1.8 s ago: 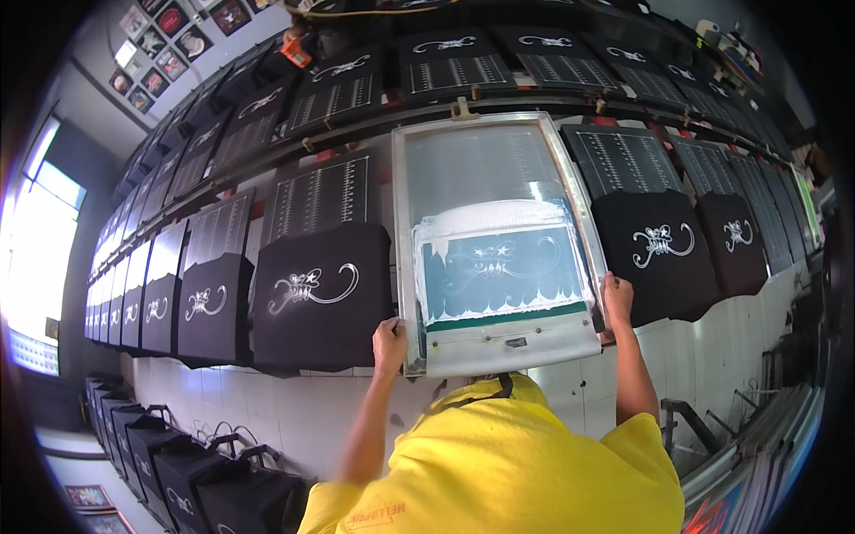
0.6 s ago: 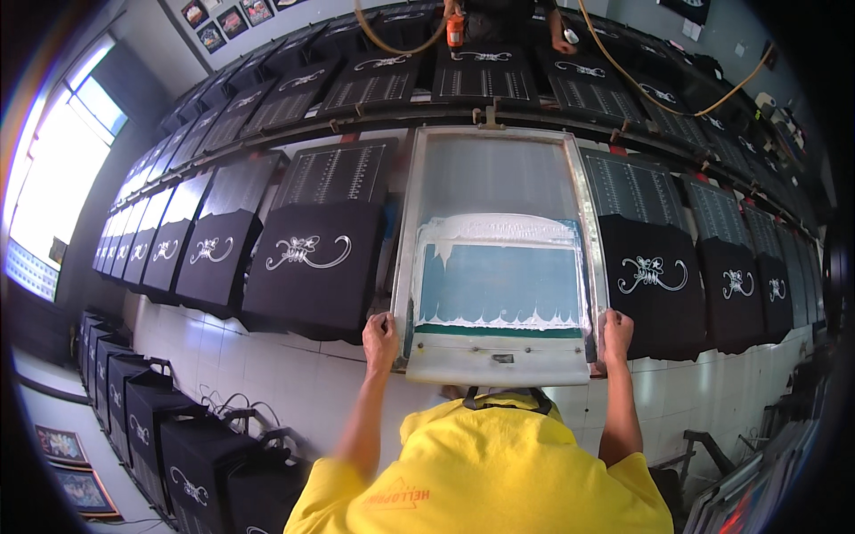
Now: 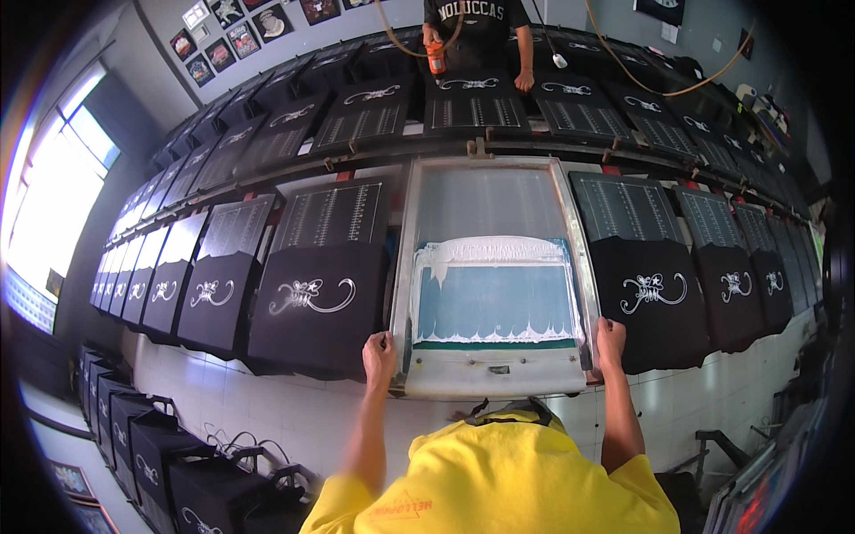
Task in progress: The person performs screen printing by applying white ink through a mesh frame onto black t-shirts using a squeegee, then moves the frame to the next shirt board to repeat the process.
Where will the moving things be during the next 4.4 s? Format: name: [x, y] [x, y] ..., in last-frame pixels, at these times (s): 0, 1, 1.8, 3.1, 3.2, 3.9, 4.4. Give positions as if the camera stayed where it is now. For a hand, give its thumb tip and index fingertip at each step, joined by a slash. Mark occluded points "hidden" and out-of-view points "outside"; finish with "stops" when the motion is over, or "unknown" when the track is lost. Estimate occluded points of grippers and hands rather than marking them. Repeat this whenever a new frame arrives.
metal squeegee with green blade: [497, 370] [494, 371] [492, 370] [489, 315] [490, 308] [494, 269] [491, 368]
left hand: [389, 334]/[388, 335] [389, 337]/[390, 337] [418, 401]/[430, 375] [419, 322]/[425, 309] [419, 315]/[425, 303] [417, 275]/[422, 269] [421, 384]/[430, 362]
right hand: [602, 317]/[599, 332] [598, 321]/[595, 330] [562, 396]/[551, 363] [562, 321]/[557, 312] [562, 314]/[557, 306] [569, 277]/[569, 271] [556, 383]/[559, 365]

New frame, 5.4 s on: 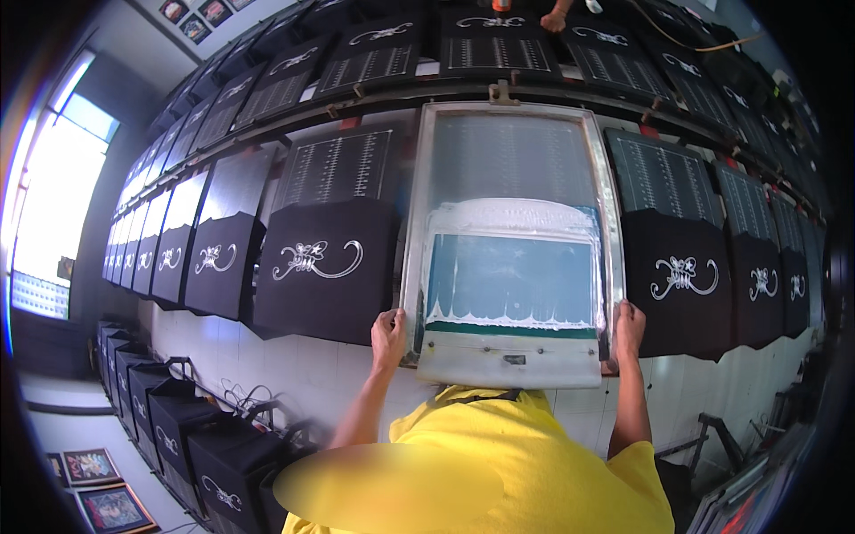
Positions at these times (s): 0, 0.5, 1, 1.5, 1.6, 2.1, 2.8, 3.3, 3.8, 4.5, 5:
aluminium mesh printing screen: [513, 230] [463, 225] [347, 235] [335, 226] [336, 224] [335, 222] [336, 224] [344, 221] [331, 225] stops
metal squeegee with green blade: [510, 358] [460, 361] [341, 348] [327, 329] [328, 328] [326, 329] [318, 331] [315, 334] [306, 327] [305, 299] [306, 328]
left hand: [400, 311]/[399, 313] [347, 306]/[352, 306] [261, 301]/[266, 304] [255, 289]/[261, 290] [256, 288]/[262, 288] [255, 290]/[260, 290] [251, 293]/[253, 298] [252, 295]/[256, 294] [251, 295]/[250, 287] [261, 300]/[268, 291] [263, 327]/[269, 314]
right hand: [624, 301]/[619, 308] [598, 309]/[597, 311] [461, 305]/[464, 312] [433, 288]/[436, 298] [435, 285]/[438, 297] [432, 285]/[437, 295] [427, 284]/[432, 289] [421, 288]/[425, 294] [398, 288]/[405, 275] [363, 313]/[363, 301] [368, 350]/[365, 339]

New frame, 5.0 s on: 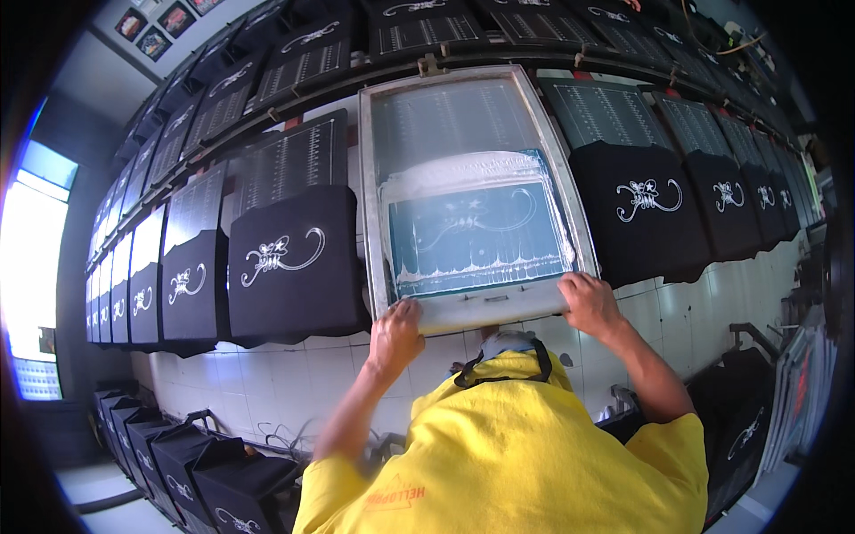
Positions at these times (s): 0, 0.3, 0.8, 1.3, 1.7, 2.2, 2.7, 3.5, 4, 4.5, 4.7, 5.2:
aluminium mesh printing screen: [465, 187] [465, 187] [465, 187] [465, 187] [465, 187] [465, 187] [470, 188] [405, 193] [299, 229] [291, 221] stops
metal squeegee with green blade: [489, 306] [485, 279] [470, 195] [473, 201] [486, 290] [489, 300] [491, 302] [436, 326] [326, 338] [314, 321] [313, 322] [307, 327]
left hand: [411, 328]/[418, 307] [406, 302]/[412, 281] [394, 214]/[399, 202] [387, 223]/[392, 211] [409, 316]/[416, 297] [415, 323]/[408, 292] [373, 281]/[372, 287] [312, 298]/[318, 301] [238, 315]/[246, 317] [231, 300]/[239, 304] stops
right hand: [570, 304]/[568, 292] [564, 271]/[559, 264] [542, 186]/[540, 181] [557, 197]/[553, 190] [561, 289]/[558, 278] [558, 293]/[569, 267] [590, 230]/[588, 239] [561, 246]/[561, 251] [426, 263]/[434, 268] [414, 251]/[421, 261] [411, 254]/[418, 262] [404, 256]/[412, 270]

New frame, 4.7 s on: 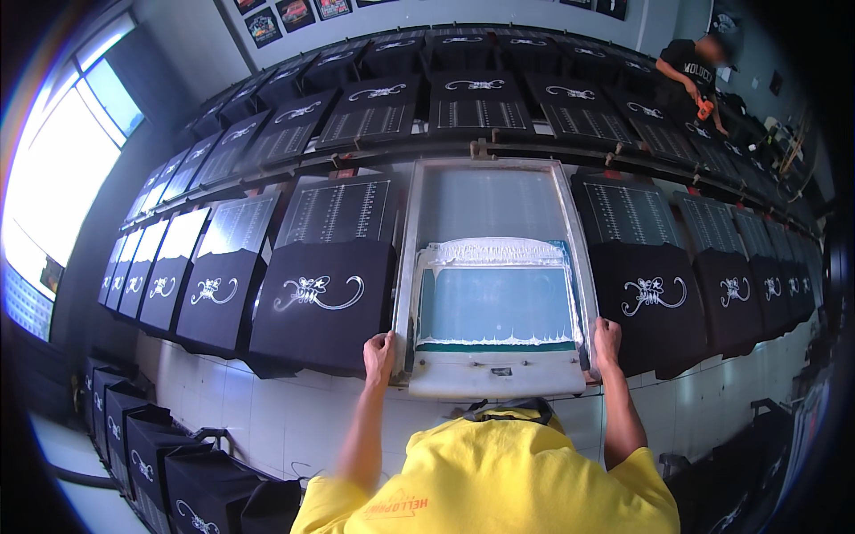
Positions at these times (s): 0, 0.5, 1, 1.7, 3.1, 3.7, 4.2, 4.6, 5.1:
metal squeegee with green blade: [498, 371] [497, 375] [492, 374] [486, 378] [493, 341] [493, 271] [496, 307] [494, 354] [499, 352]
left hand: [392, 330]/[392, 337] [391, 335]/[387, 339] [392, 335]/[386, 341] [389, 332]/[381, 345] [494, 385]/[508, 398] [496, 390]/[499, 406] [495, 386]/[497, 403] [486, 399]/[485, 384] [432, 359]/[440, 348]
right hand: [601, 318]/[597, 327] [600, 320]/[599, 332] [593, 321]/[589, 331] [588, 319]/[586, 319] [528, 354]/[525, 341] [518, 280]/[519, 265] [528, 315]/[526, 301] [526, 364]/[525, 350] [564, 361]/[558, 345]

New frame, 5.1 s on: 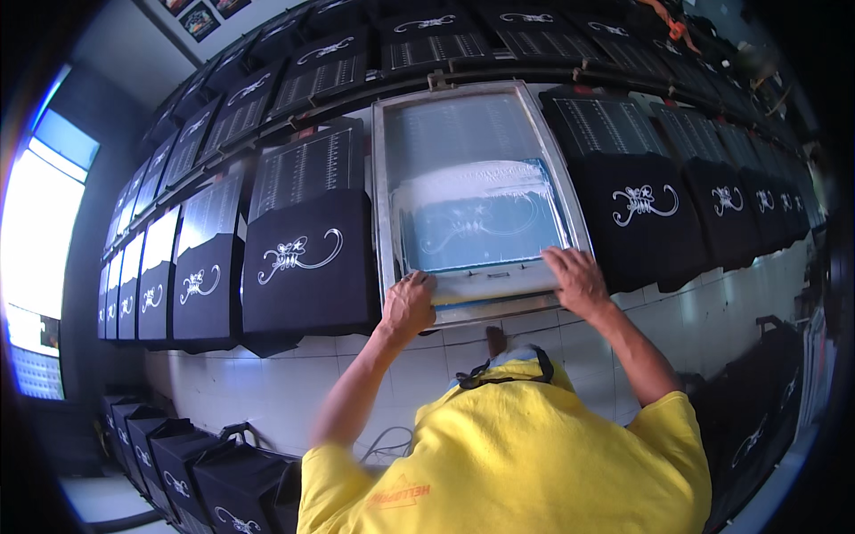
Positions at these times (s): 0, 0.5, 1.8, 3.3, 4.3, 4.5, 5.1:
aluminium mesh printing screen: [473, 192] [473, 192] [473, 192] [472, 194] [458, 185] [438, 190] [327, 227]
metal squeegee with green blade: [492, 279] [492, 274] [472, 177] [489, 297] [483, 313] [458, 321] [337, 337]
left hand: [425, 298]/[431, 285] [416, 292]/[425, 274] [397, 198]/[403, 190] [380, 289]/[372, 276] [363, 290]/[362, 290] [335, 295]/[339, 296] [253, 315]/[258, 316]
right hand: [560, 279]/[550, 263] [569, 275]/[565, 261] [544, 168]/[538, 166] [586, 245]/[591, 238] [595, 238]/[596, 243] [579, 244]/[582, 249] [439, 267]/[447, 271]

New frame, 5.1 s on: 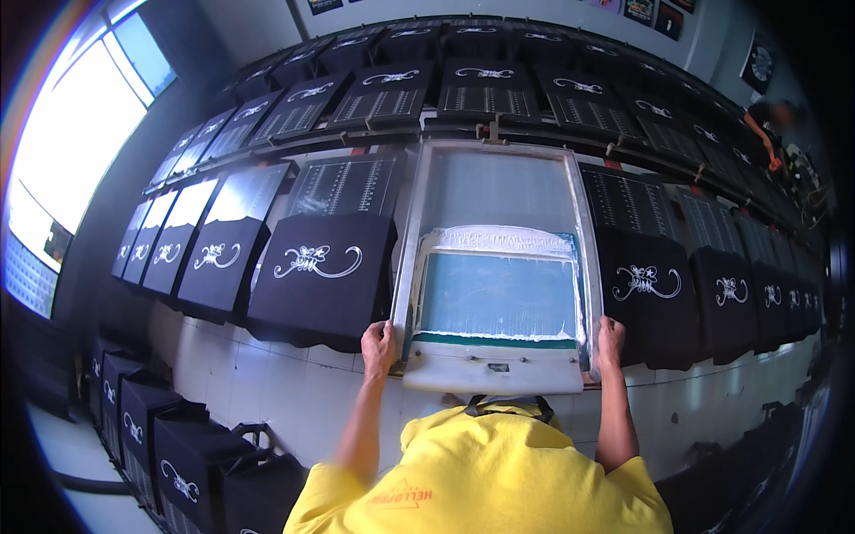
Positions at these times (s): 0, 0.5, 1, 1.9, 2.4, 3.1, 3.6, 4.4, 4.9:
metal squeegee with green blade: [496, 366] [482, 347] [487, 346] [481, 345] [481, 343] [486, 330] [487, 321] [489, 232] [484, 333]
left hand: [389, 322]/[387, 323] [380, 304]/[380, 305] [384, 303]/[384, 305] [384, 304]/[380, 303] [404, 365]/[420, 335] [412, 336]/[418, 324] [412, 328]/[421, 312] [419, 235]/[425, 228] [410, 340]/[417, 316]
right hand: [605, 316]/[602, 321] [590, 301]/[590, 308] [594, 300]/[593, 313] [586, 297]/[586, 298] [537, 379]/[533, 336] [557, 344]/[558, 332] [557, 329]/[553, 319] [556, 238]/[553, 232] [553, 347]/[552, 335]

